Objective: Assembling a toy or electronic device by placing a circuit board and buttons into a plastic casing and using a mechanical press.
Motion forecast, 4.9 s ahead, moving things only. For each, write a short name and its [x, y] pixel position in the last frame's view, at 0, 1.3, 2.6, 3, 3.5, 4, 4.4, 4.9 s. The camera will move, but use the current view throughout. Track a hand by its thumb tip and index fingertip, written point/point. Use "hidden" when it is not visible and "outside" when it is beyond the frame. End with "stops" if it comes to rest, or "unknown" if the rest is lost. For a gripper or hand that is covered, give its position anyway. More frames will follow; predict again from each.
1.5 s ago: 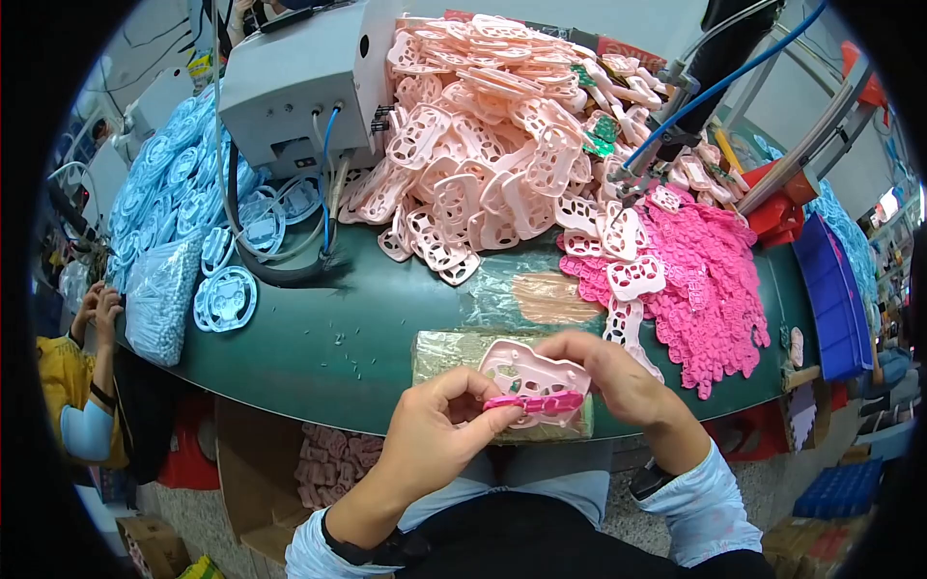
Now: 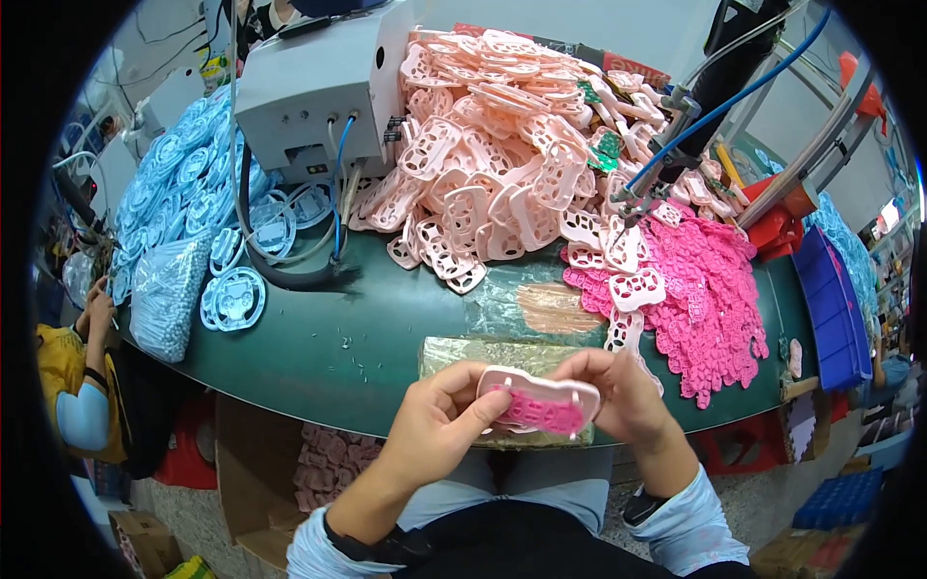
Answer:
pale pink perforated front cover: [539, 395] [571, 358] [488, 401] [491, 425] [513, 433] [496, 445] [519, 409] [526, 419]
hot pink button pad: [540, 410] [564, 360] [492, 398] [496, 411] [500, 428] [506, 446] [510, 443] [515, 440]
pale pink back casing with circuit board: [514, 428] [504, 403] [464, 403] [480, 422] [505, 432] [480, 440] [517, 400] [523, 411]
left hand: [496, 389]/[504, 375] [492, 446]/[482, 365] [497, 441]/[469, 362] [485, 448]/[475, 396] [516, 456]/[501, 382] [526, 465]/[524, 428] [475, 429]/[485, 393] [501, 432]/[505, 398]
right hand: [584, 360]/[560, 359] [593, 359]/[548, 336] [497, 437]/[484, 404] [503, 392]/[485, 383] [528, 339]/[514, 392] [529, 430]/[486, 400] [530, 421]/[520, 379] [543, 424]/[532, 394]

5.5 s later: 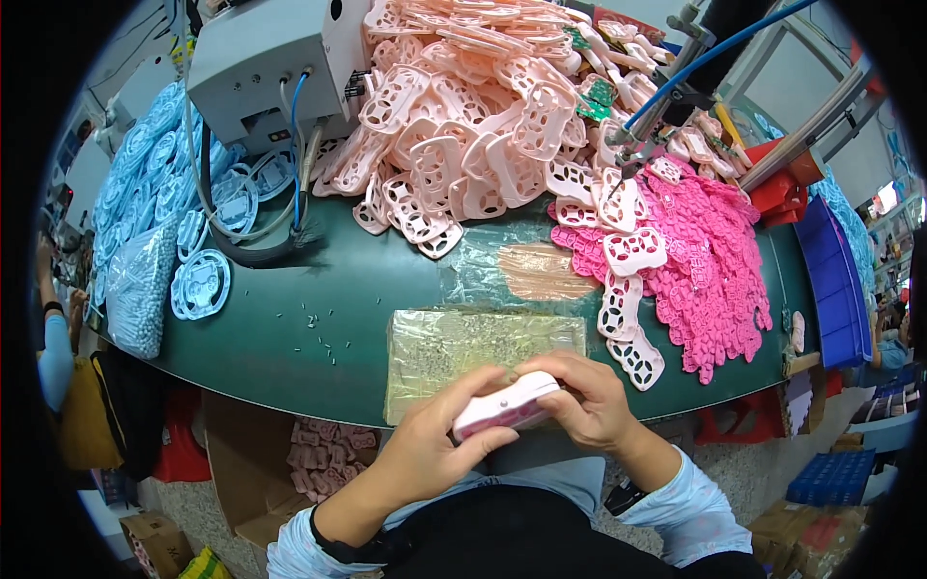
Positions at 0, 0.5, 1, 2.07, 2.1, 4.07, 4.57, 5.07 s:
pale pink back casing with circuit board: [504, 400] [508, 417] [509, 382] [518, 380] [518, 379] [515, 366] [514, 366] [524, 363]
black hanging power screwdriver: [698, 69] [698, 69] [698, 69] [770, 169] [769, 204] hidden [530, 292] [529, 438]
left hand: [512, 441]/[500, 369] [534, 457]/[509, 405] [483, 414]/[479, 361] [503, 423]/[510, 351] [509, 423]/[514, 348] [543, 434]/[544, 383] [556, 434]/[559, 388] [564, 424]/[558, 368]
right hand: [533, 396]/[521, 368] [538, 398]/[513, 373] [536, 405]/[532, 366] [809, 64]/[753, 31] [841, 86]/[782, 48] unknown

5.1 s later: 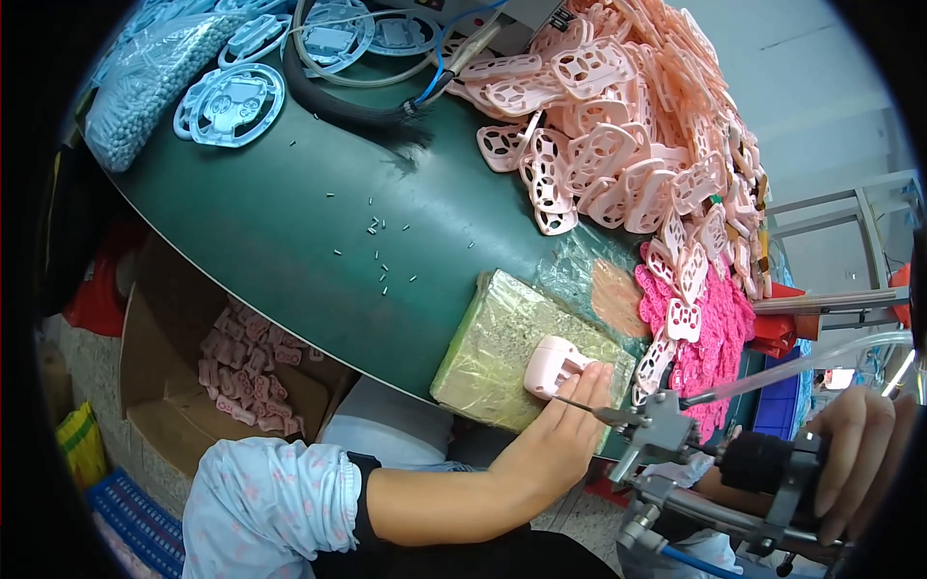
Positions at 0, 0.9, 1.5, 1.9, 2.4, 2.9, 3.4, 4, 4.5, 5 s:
pale pink back casing with circuit board: [563, 372] [551, 349] hidden hidden hidden hidden hidden hidden hidden hidden
black hanging power screwdriver: [768, 466] [825, 199] [831, 223] stops
pale pink back casing: hidden hidden hidden hidden hidden [763, 357] [688, 352] [555, 401] [551, 409] [561, 407]
green and brown circuit board: hidden hidden hidden hidden hidden [729, 388] [662, 428] [627, 367] [591, 354] [558, 452]
left hand: [581, 443]/[596, 390] [508, 376]/[527, 336] [487, 403]/[496, 361] [261, 466]/[283, 401] [399, 395]/[417, 343] [535, 423]/[573, 365] [675, 368]/[664, 313] [540, 393]/[566, 335] [563, 367]/[560, 356] [516, 435]/[549, 428]

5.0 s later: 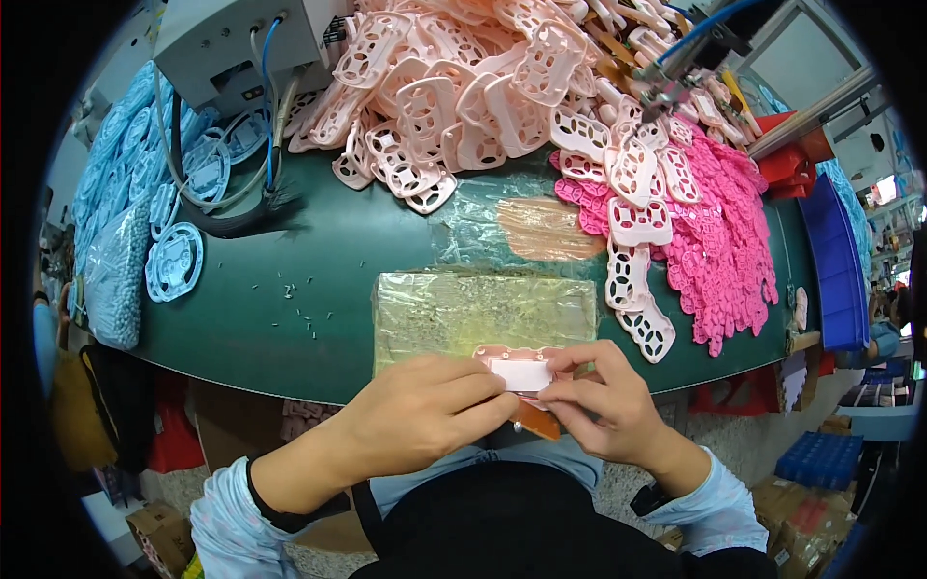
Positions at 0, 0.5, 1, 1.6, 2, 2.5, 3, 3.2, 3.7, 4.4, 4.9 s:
green and brown circuit board: [535, 420] [541, 440] [545, 442] [540, 439] [539, 434] [538, 437] [534, 432] [538, 418] [510, 387] [515, 382] [515, 378]
left hand: [476, 416]/[503, 401] [496, 433]/[520, 417] [495, 441]/[515, 420] [497, 433]/[524, 410] [494, 428]/[522, 407] [496, 434]/[515, 415] [491, 427]/[517, 408] [494, 434]/[524, 396] [488, 427]/[507, 383] [487, 425]/[507, 379] [489, 421]/[504, 402]
right hand: [552, 405]/[543, 396] [555, 393]/[551, 373] [584, 425]/[560, 390] [569, 448]/[554, 406] [577, 439]/[563, 380] [578, 448]/[563, 386] [564, 451]/[557, 395] [557, 437]/[551, 411] [549, 393]/[537, 360] [541, 414]/[530, 369] [553, 411]/[543, 369]

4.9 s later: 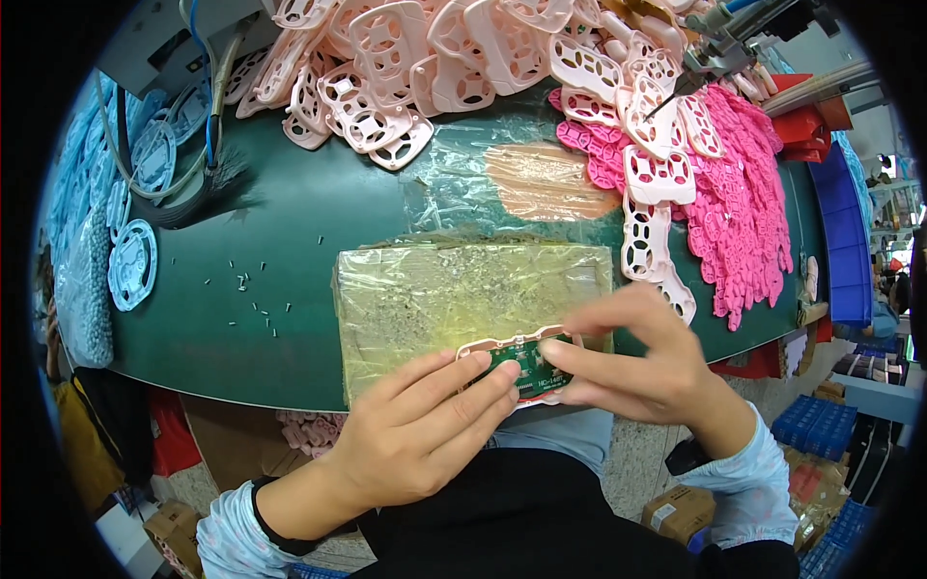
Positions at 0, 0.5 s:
right hand: [567, 408]/[557, 363] [567, 424]/[555, 405]

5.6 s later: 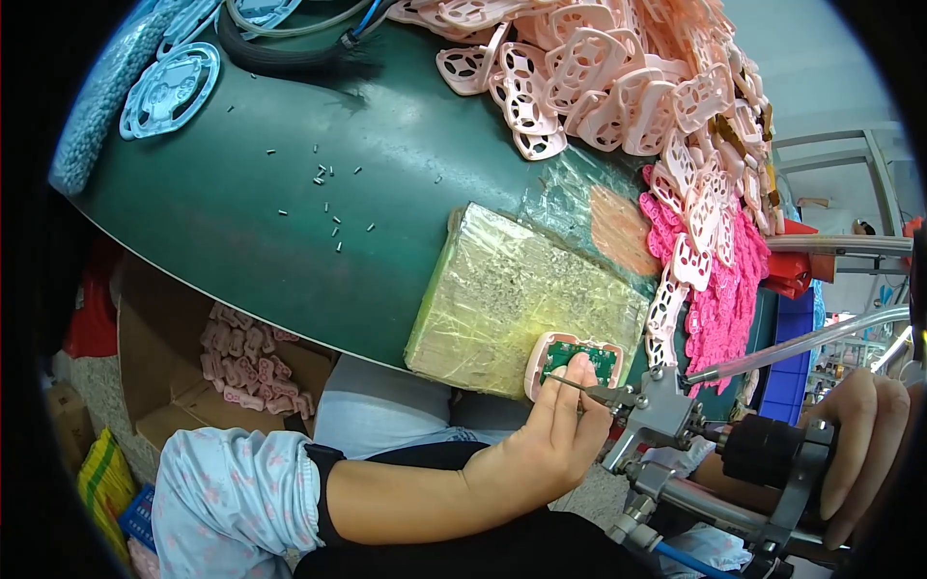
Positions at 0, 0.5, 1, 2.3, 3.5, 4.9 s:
black hanging power screwdriver: hidden hidden [843, 204] [801, 161] stops
pale pink back casing: [575, 369] [593, 380] [593, 380] [593, 380] [593, 380] hidden
green and brown circuit board: [578, 363] [611, 372] [611, 372] [611, 372] hidden hidden
pale pink perforated front cover: hidden hidden [475, 94] [574, 296] [612, 344] [630, 367]
hot pink button pad: hidden hidden hidden [723, 293] [694, 372] [629, 361]
left hand: [569, 426]/[573, 392] [573, 404]/[583, 359] [459, 111]/[443, 48] [563, 290]/[569, 261] [620, 325]/[626, 304] [613, 374]/[614, 340]

